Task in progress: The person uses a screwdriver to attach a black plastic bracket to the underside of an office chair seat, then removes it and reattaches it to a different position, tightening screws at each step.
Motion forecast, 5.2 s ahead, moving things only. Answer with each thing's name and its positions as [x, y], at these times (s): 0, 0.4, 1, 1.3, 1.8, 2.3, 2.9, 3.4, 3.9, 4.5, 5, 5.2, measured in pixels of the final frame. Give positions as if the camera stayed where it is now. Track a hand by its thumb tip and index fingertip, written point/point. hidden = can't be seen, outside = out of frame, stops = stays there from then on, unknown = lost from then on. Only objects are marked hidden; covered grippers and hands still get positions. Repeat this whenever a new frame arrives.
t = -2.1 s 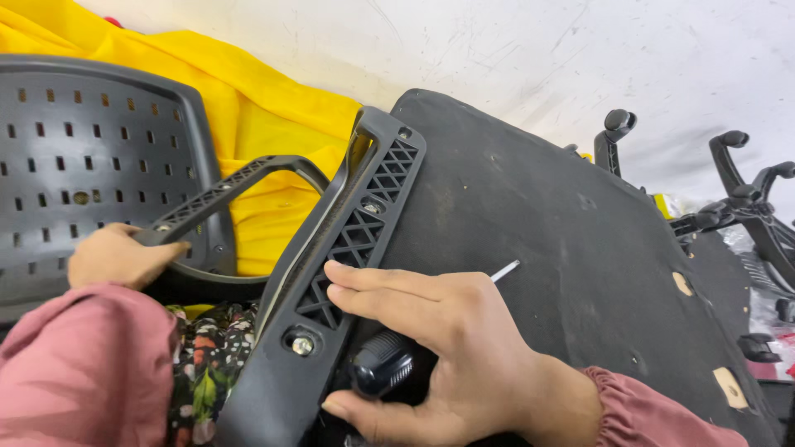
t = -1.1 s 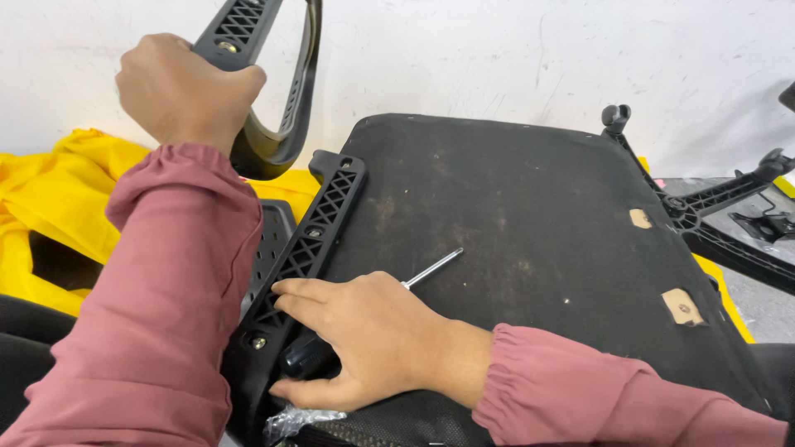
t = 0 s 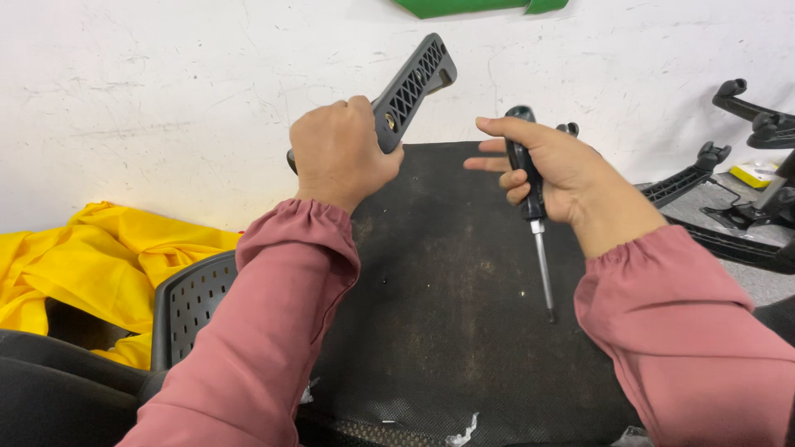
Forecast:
black plastic armrest bracket: [410, 89] [439, 30] [542, 102] [536, 110] [539, 105] [469, 133] [493, 108] [574, 109] [631, 59] [624, 78] [581, 204] [583, 209]
black-handled screwdriver: [532, 205] [479, 213] [484, 211] [491, 205] [498, 193] [463, 222] [513, 194] [537, 167] hidden hidden hidden hidden
black office chair seat: [466, 292] [466, 292] [466, 292] [466, 292] [449, 269] [410, 287] [415, 297] stops
left hand: [391, 145]/[361, 132] [421, 82]/[374, 80] [486, 179]/[450, 141] [484, 184]/[442, 150] [284, 227]/[247, 233] [270, 278]/[241, 302] [437, 236]/[396, 206] [566, 248]/[529, 247] [553, 273]/[520, 223] [346, 207]/[345, 217] [336, 201]/[335, 211] [338, 207]/[339, 214]
right hand: [487, 121]/[481, 148] [489, 109]/[442, 142] [532, 94]/[494, 117] [524, 106]/[494, 129] [519, 98]/[507, 118] [453, 141]/[431, 139] [478, 121]/[450, 122] [551, 104]/[556, 87] [586, 83]/[609, 31] [600, 134]/[626, 60] [565, 233]/[573, 186] [553, 213]/[570, 204]

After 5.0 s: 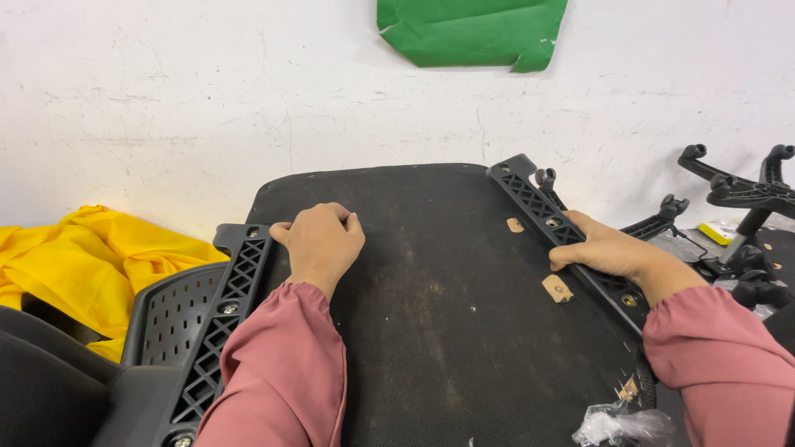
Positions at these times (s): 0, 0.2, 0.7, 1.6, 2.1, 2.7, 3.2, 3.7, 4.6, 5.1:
black plastic armrest bracket: [565, 238] [566, 244] [580, 255] [554, 232] [551, 239] [548, 251] [552, 258] [544, 244] [514, 237] [526, 235]
black-handled screwdriver: hidden hidden hidden hidden hidden [596, 268] [615, 285] [639, 285] [618, 283] [556, 219]
black office chair seat: [416, 310] [416, 310] [416, 310] [413, 277] [395, 284] [395, 284] [395, 284] [386, 283] [374, 281] [391, 279]
left hand: [351, 220]/[348, 229] [352, 226]/[351, 233] [328, 228]/[305, 218] [239, 244]/[201, 237] [508, 259]/[507, 242] [557, 415]/[574, 312] [592, 423]/[570, 392] [584, 388]/[596, 311] [573, 338]/[553, 236] [516, 263]/[533, 228]
right hand: [552, 261]/[558, 224] [541, 244]/[555, 241] [562, 241]/[570, 246] [537, 237]/[542, 244] [537, 245]/[544, 222] [568, 260]/[565, 228] [571, 263]/[574, 268] [608, 266]/[603, 276] [561, 254]/[573, 272] [512, 222]/[556, 239]

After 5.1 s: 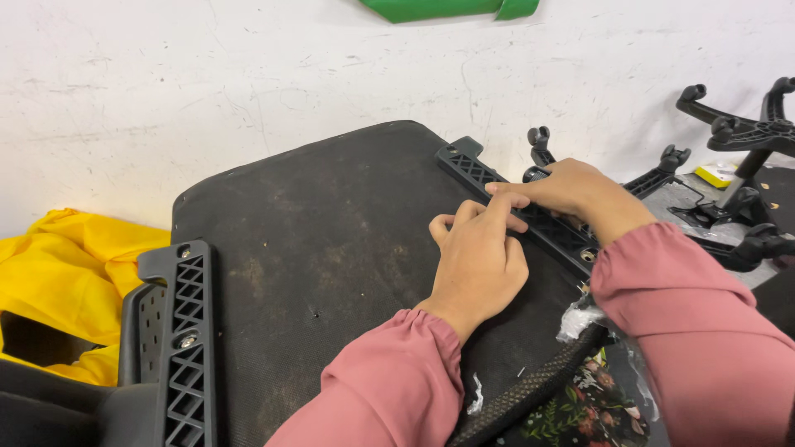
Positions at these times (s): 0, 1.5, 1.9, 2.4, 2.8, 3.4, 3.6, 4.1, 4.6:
black plastic armrest bracket: [515, 211] [523, 204] [491, 193] stops
black-handled screwdriver: [547, 189] [573, 213] [542, 198] [544, 201] [574, 203] [609, 217] [609, 217] [601, 220] [599, 219]
black office chair seat: [366, 279] [386, 256] [352, 276] [355, 233] stops
left hand: [507, 248]/[524, 205] [161, 259]/[154, 270] [114, 298]/[122, 312] [199, 215]/[158, 196] [434, 146]/[424, 143] [502, 221]/[490, 172] [507, 225]/[494, 180] [506, 220]/[490, 180] [506, 216]/[503, 181]
right hand: [499, 196]/[548, 211] [532, 237]/[556, 212] [502, 220]/[510, 198] [503, 224]/[510, 193] [511, 200]/[520, 196] [548, 225]/[546, 214] [552, 235]/[546, 217] [552, 237]/[541, 214] [548, 233]/[539, 207]

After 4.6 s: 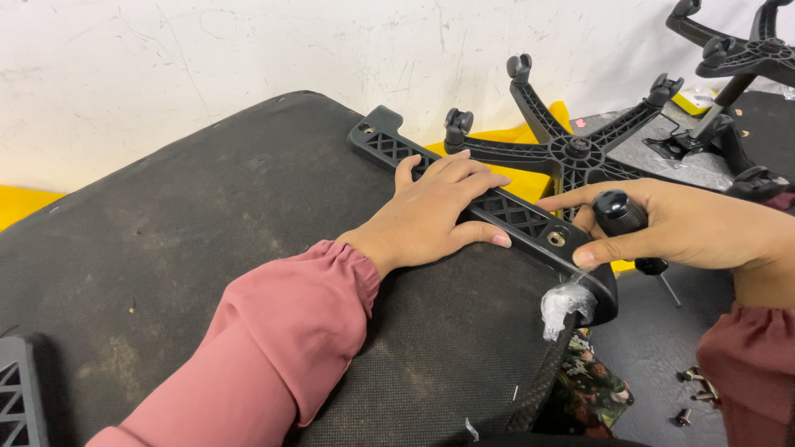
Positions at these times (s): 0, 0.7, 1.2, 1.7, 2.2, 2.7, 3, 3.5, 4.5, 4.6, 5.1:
black plastic armrest bracket: [482, 201] [473, 186] [481, 200] [487, 214] [489, 216] [486, 213] [486, 209] [479, 204] [484, 209] stops
black-handled screwdriver: [637, 245] [621, 238] [640, 260] [649, 272] [650, 272] [649, 270] [656, 254] [531, 196] [541, 199] stops
left hand: [507, 244]/[503, 183] [497, 222]/[485, 161] [524, 264]/[506, 198] [531, 283]/[515, 214] [532, 286]/[517, 219] [523, 280]/[513, 215] [479, 253]/[465, 141] [463, 235]/[458, 143] [456, 225]/[451, 169] [442, 190]/[425, 142] [402, 161]/[358, 131]
right hand: [564, 263]/[550, 215] [560, 230]/[558, 205] [568, 274]/[568, 229] [574, 300]/[568, 247] [582, 305]/[569, 245] [582, 299]/[572, 246] [581, 265]/[574, 231] [473, 233]/[501, 184] [480, 246]/[498, 216] [480, 245]/[498, 206] [482, 241]/[505, 206]

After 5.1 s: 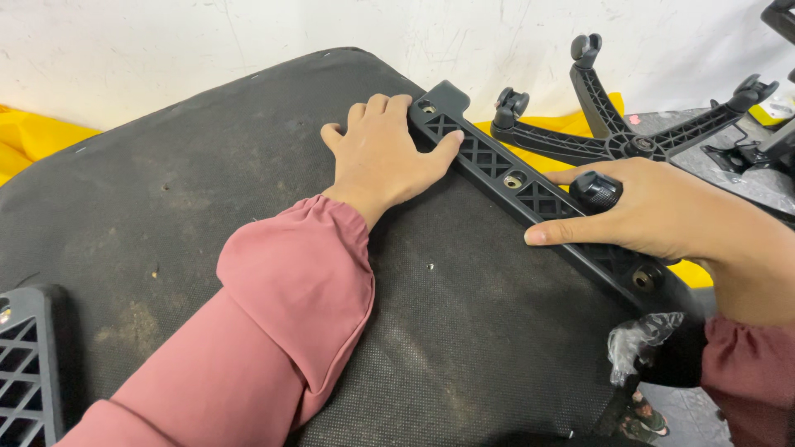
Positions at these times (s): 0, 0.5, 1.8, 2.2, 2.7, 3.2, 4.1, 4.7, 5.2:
black plastic armrest bracket: [539, 202] [537, 201] [531, 202] [533, 203] [534, 202] [536, 203] [540, 205] [540, 216] [548, 223]
black-handled screwdriver: [607, 200] [606, 200] [595, 203] [597, 202] [598, 202] [599, 203] [607, 203] [693, 295] [695, 299]
left hand: [452, 143]/[406, 104] [443, 132]/[402, 104] [446, 140]/[399, 108] [445, 138]/[405, 104] [445, 139]/[405, 103] [447, 140]/[405, 104] [450, 139]/[406, 107] [440, 146]/[394, 107] [614, 283]/[632, 199]
right hand: [531, 241]/[557, 205] [528, 241]/[558, 202] [529, 243]/[564, 192] [522, 245]/[561, 218] [523, 243]/[566, 195] [526, 246]/[568, 216] [527, 235]/[550, 193] [592, 250]/[578, 232] [590, 246]/[570, 228]

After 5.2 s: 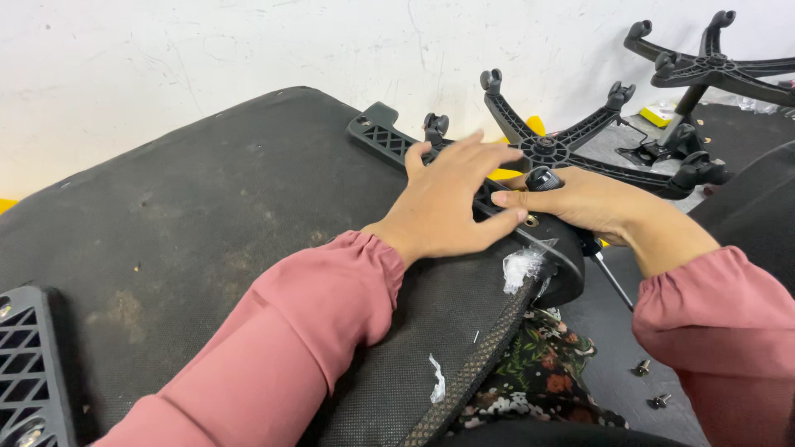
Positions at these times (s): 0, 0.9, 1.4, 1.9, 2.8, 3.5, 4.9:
black plastic armrest bracket: [466, 189] [456, 186] stops
black-handled screwdriver: [578, 226] [584, 222] [594, 222] [593, 223] [590, 222] [588, 221] [573, 216]
left hand: [516, 220]/[515, 158] [512, 234]/[500, 192] [509, 229]/[497, 189] [503, 230]/[497, 190] [502, 231]/[495, 188] [499, 232]/[491, 186] [506, 234]/[497, 192]
right hand: [497, 199]/[488, 195] [523, 213]/[519, 201] [535, 241]/[519, 197] [538, 243]/[518, 206] [528, 241]/[519, 201] [524, 240]/[518, 201] [506, 230]/[523, 207]

